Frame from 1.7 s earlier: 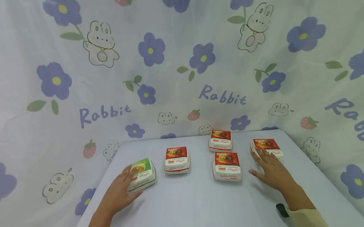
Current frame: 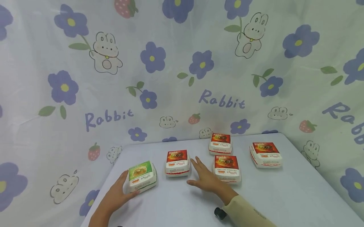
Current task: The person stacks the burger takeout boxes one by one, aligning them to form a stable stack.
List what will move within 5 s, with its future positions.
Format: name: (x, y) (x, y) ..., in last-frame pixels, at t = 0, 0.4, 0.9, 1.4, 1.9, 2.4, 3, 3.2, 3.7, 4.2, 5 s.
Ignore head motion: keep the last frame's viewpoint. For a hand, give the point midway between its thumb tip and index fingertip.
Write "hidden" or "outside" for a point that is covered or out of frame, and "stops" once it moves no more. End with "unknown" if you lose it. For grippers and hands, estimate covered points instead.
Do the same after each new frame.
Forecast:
green and white burger box: (142, 177) (142, 177) (142, 177) (142, 177) (143, 176) (147, 175) (153, 173) (154, 172) (158, 172) (160, 172) (163, 162)
red and white burger box: (178, 163) (178, 163) (178, 163) (179, 166) (188, 171) (192, 175) stops
left hand: (126, 182) (127, 181) (127, 181) (128, 180) (130, 179) (136, 176) (140, 177) (142, 175) (145, 173) (148, 174) (151, 166)
right hand: (183, 171) (178, 166) (175, 165) (175, 167) (186, 172) (193, 177) (196, 176) unknown

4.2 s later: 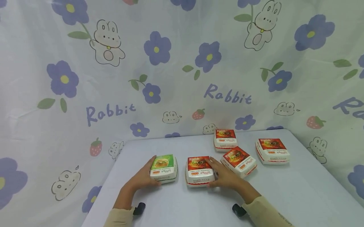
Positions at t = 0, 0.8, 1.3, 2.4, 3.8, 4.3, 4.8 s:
green and white burger box: (164, 169) (167, 159) (176, 156) (193, 158) (198, 159) stops
left hand: (152, 171) (155, 162) (164, 159) (181, 159) (183, 161) stops
right hand: (200, 173) (200, 172) (199, 172) (200, 162) (204, 164) stops

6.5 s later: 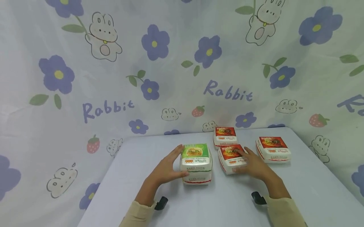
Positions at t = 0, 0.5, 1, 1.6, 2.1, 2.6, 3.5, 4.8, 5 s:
red and white burger box: (233, 159) (233, 159) (233, 156) (232, 151) (231, 141) (223, 138) (206, 142) (196, 146) (196, 146)
left hand: (181, 160) (182, 160) (181, 158) (181, 156) (182, 155) (184, 154) (185, 147) (176, 151) (176, 152)
right hand: (230, 161) (234, 162) (233, 159) (233, 154) (232, 145) (224, 143) (207, 144) (202, 148) (202, 149)

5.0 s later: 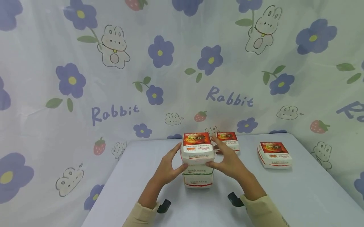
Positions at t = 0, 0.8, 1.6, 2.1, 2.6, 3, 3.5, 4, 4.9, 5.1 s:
red and white burger box: (227, 142) (227, 142) (227, 142) (227, 142) (227, 142) (227, 141) (226, 141) (226, 141) (229, 135) (230, 134)
left hand: (179, 154) (180, 155) (179, 155) (178, 152) (179, 148) (181, 146) stops
right hand: (203, 152) (204, 153) (205, 154) (212, 153) (224, 147) (228, 143) (226, 144) (226, 144) (228, 138) (229, 137)

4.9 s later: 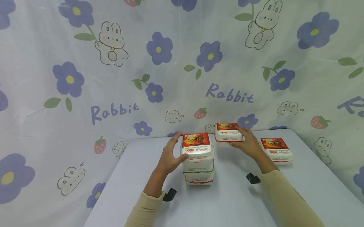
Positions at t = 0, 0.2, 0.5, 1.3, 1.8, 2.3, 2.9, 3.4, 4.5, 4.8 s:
red and white burger box: (229, 132) (230, 131) (228, 131) (224, 124) (214, 128) (207, 130) (201, 132) (198, 134) stops
right hand: (228, 135) (229, 134) (228, 133) (224, 126) (214, 129) (206, 132) (202, 134) (201, 137) (204, 140) (205, 141)

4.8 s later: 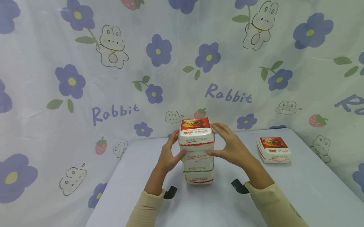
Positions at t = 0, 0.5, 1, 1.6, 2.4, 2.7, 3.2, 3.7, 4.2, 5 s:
left hand: (177, 139) (176, 140) (176, 142) (174, 142) (173, 144) (172, 145) (171, 156) (177, 166) (187, 171) (189, 173)
right hand: (204, 140) (206, 140) (206, 141) (206, 142) (207, 142) (212, 142) (214, 151) (210, 161) (207, 161) (205, 162)

